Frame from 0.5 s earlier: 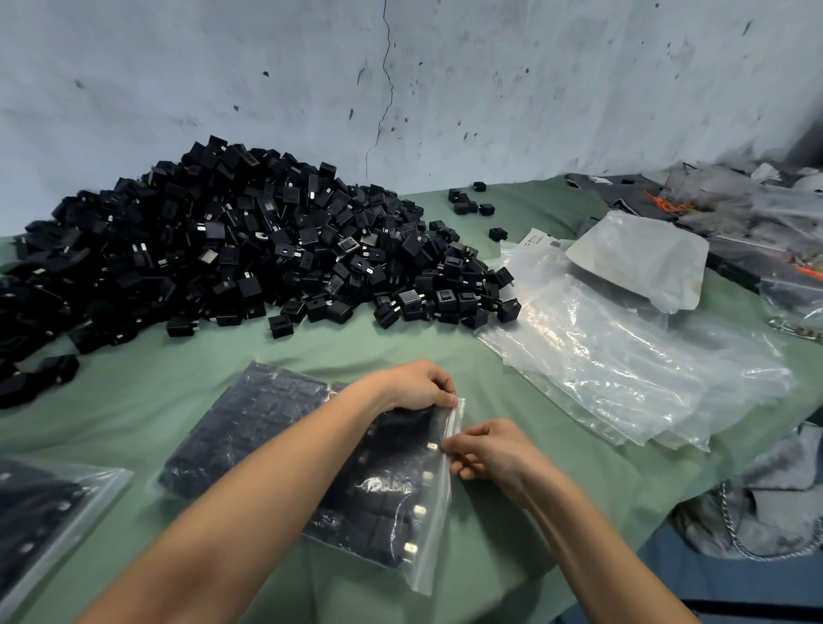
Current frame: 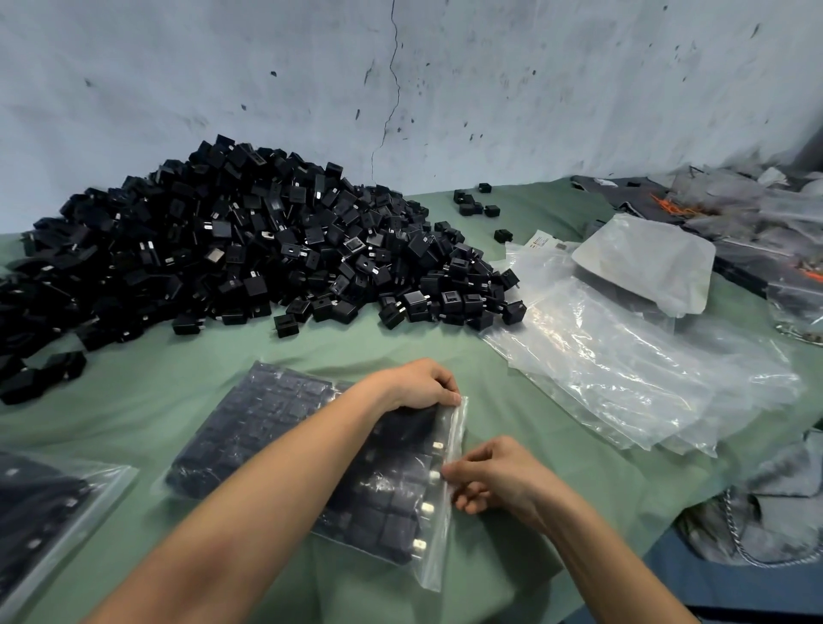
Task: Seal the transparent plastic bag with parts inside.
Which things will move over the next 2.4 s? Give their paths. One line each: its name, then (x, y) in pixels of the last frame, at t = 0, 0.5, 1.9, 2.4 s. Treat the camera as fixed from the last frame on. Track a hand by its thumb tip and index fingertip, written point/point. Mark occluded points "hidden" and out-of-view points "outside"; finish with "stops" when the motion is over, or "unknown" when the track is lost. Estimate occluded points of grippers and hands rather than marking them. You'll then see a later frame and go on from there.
left hand: (460, 400)/(458, 404) (460, 399)/(458, 405) (458, 401)/(456, 407) (438, 378)/(434, 381)
right hand: (438, 476)/(445, 485) (442, 496)/(446, 504) (424, 565)/(433, 574) (426, 592)/(436, 598)

